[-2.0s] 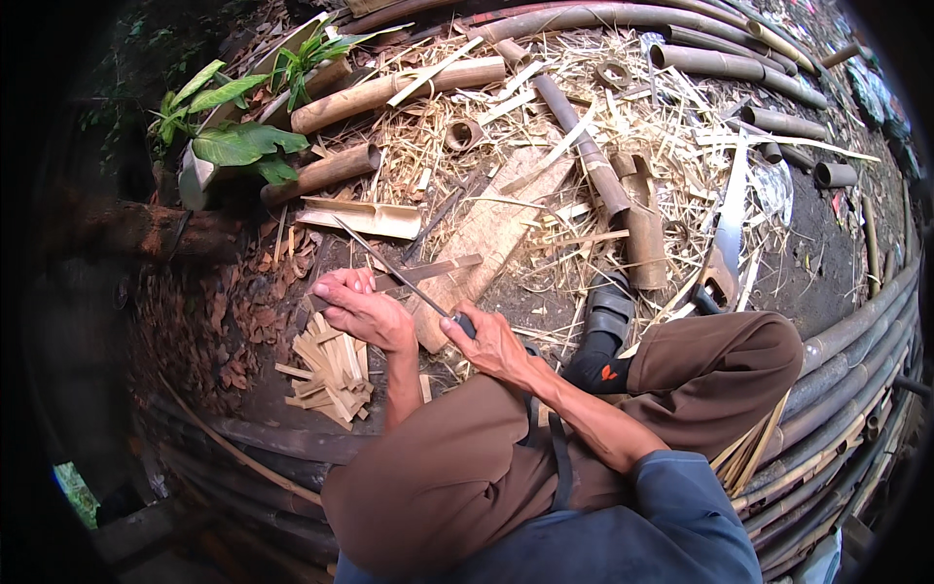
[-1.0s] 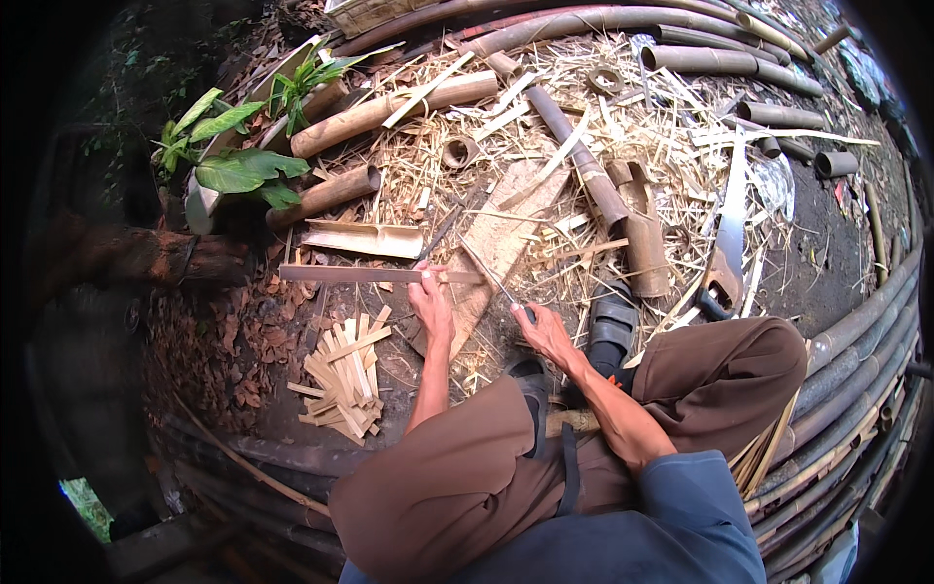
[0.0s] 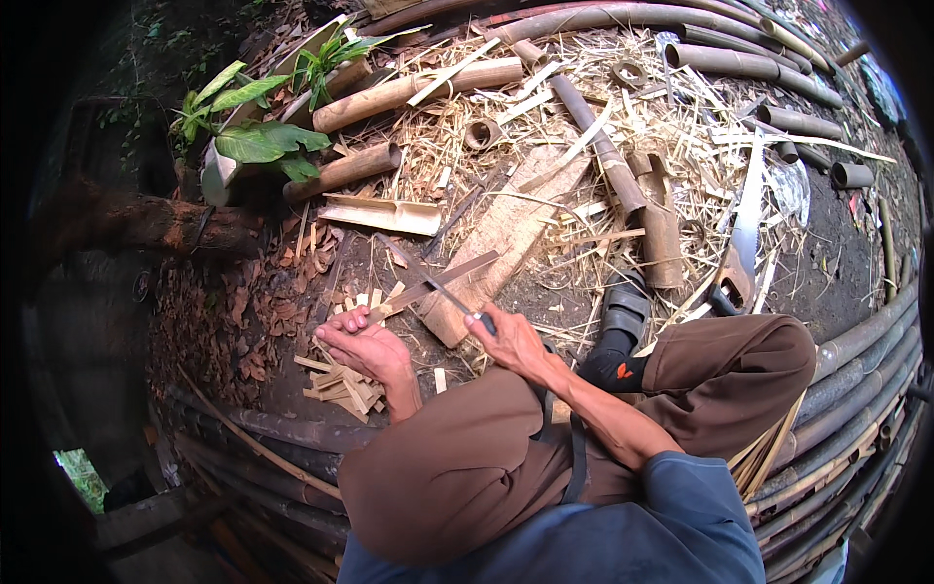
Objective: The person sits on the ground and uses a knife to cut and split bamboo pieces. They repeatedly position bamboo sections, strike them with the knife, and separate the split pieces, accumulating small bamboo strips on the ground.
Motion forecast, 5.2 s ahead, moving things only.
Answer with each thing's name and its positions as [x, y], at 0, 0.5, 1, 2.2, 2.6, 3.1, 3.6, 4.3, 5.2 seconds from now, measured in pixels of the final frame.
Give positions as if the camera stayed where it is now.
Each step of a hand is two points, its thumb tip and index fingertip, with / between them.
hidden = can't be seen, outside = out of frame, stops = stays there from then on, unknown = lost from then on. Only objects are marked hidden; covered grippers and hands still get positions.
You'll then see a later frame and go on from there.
long knife with black handle: [450, 298] [483, 257] [486, 271] [513, 269] [522, 246] [569, 209] [524, 223] [509, 242] [488, 216]
long flat bamboo strip: [412, 293] [421, 278] [416, 281] [412, 285] [433, 316] [414, 230] [483, 253] [500, 258] [497, 244]
left hand: [316, 334]/[346, 334] [311, 311]/[348, 319] [304, 311]/[340, 317] [310, 321]/[342, 307] [434, 280]/[452, 278] [421, 219]/[416, 206] [471, 244]/[502, 251] [496, 250]/[519, 257] [480, 246]/[519, 247]
right hand: [470, 321]/[483, 321] [483, 300]/[490, 311] [502, 300]/[513, 305] [535, 302]/[546, 306] [544, 281]/[548, 295] [574, 285]/[577, 284] [553, 285]/[536, 259] [548, 289]/[529, 300] [530, 303]/[517, 248]

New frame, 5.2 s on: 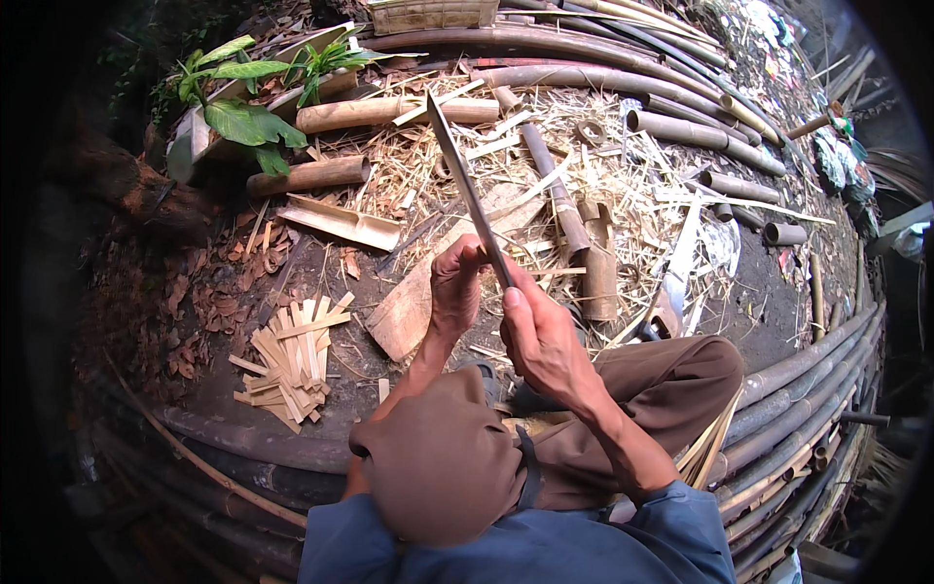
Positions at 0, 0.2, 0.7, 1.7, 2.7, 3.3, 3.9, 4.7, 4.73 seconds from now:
long knife with black handle: [482, 226] [481, 219] [480, 211] [506, 199] [523, 188] [512, 199] [513, 209] [492, 226] [492, 230]
long flat bamboo strip: [476, 255] [474, 256] [467, 251] [488, 226] [508, 191] [502, 192] [521, 184] [509, 191] [510, 192]
left hand: [464, 253]/[491, 262] [465, 251]/[489, 261] [405, 276]/[405, 242] [530, 173]/[511, 170] [537, 142]/[522, 153] [534, 139]/[519, 151] [541, 142]/[526, 154] [519, 139]/[501, 158] [520, 137]/[502, 157]
right hand: [508, 301]/[499, 257] [506, 303]/[498, 259] [511, 285]/[504, 243] [506, 242]/[509, 240] [530, 221]/[528, 214] [518, 236]/[515, 238] [518, 242]/[515, 247] [498, 261]/[499, 267] [497, 262]/[498, 267]

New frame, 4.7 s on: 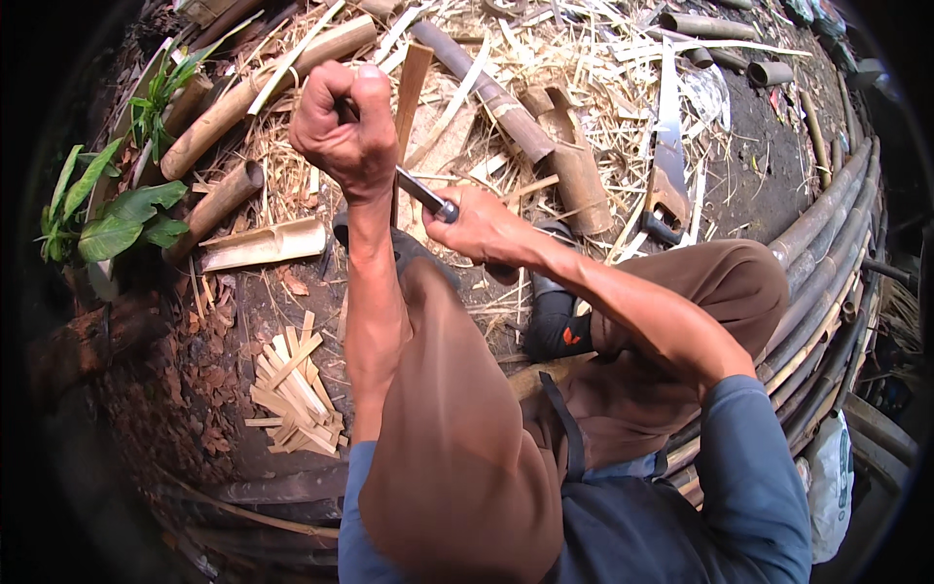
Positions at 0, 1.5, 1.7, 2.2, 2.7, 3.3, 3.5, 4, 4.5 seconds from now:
long knife with black handle: [407, 182] [409, 161] [410, 162] [412, 170] [412, 182] [408, 204] [385, 214] [340, 247] [345, 269]
long flat bamboo strip: [395, 146] [409, 118] [412, 115] [414, 119] [419, 124] [437, 127] [423, 139] [332, 247] [312, 289]
left hand: [370, 57]/[358, 99] [399, 43]/[406, 61] [400, 43]/[405, 62] [395, 46]/[404, 67] [390, 55]/[400, 72] [389, 61]/[398, 86] [377, 59]/[379, 83] [207, 226]/[236, 215] [191, 325]/[222, 308]
right hand: [433, 222]/[437, 226] [438, 197]/[449, 202] [437, 197]/[449, 203] [437, 202]/[448, 205] [433, 213]/[444, 216] [426, 229]/[425, 228] [414, 237]/[416, 234] [384, 302]/[388, 274] [382, 313]/[390, 297]

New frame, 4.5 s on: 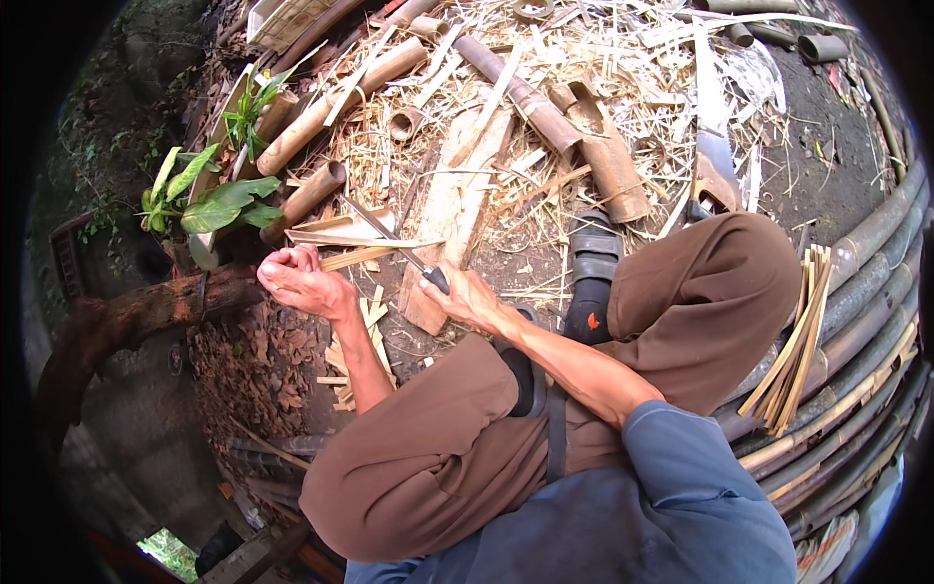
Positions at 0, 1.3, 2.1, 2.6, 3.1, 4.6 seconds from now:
long knife with black handle: [398, 245] [407, 247] [389, 267] [501, 206] [386, 189] [359, 220]
long flat bamboo strip: [355, 251] [342, 251] [445, 311] [321, 240] [325, 239] [390, 235]
left hand: [263, 263]/[288, 258] [267, 251]/[292, 248] [395, 211]/[413, 204] [240, 253]/[250, 217] [261, 240]/[310, 235] [378, 234]/[421, 225]
right hand: [424, 283]/[438, 273] [428, 272]/[446, 279] [453, 310]/[459, 289] [544, 317]/[547, 277] [439, 291]/[413, 212] [398, 268]/[388, 239]

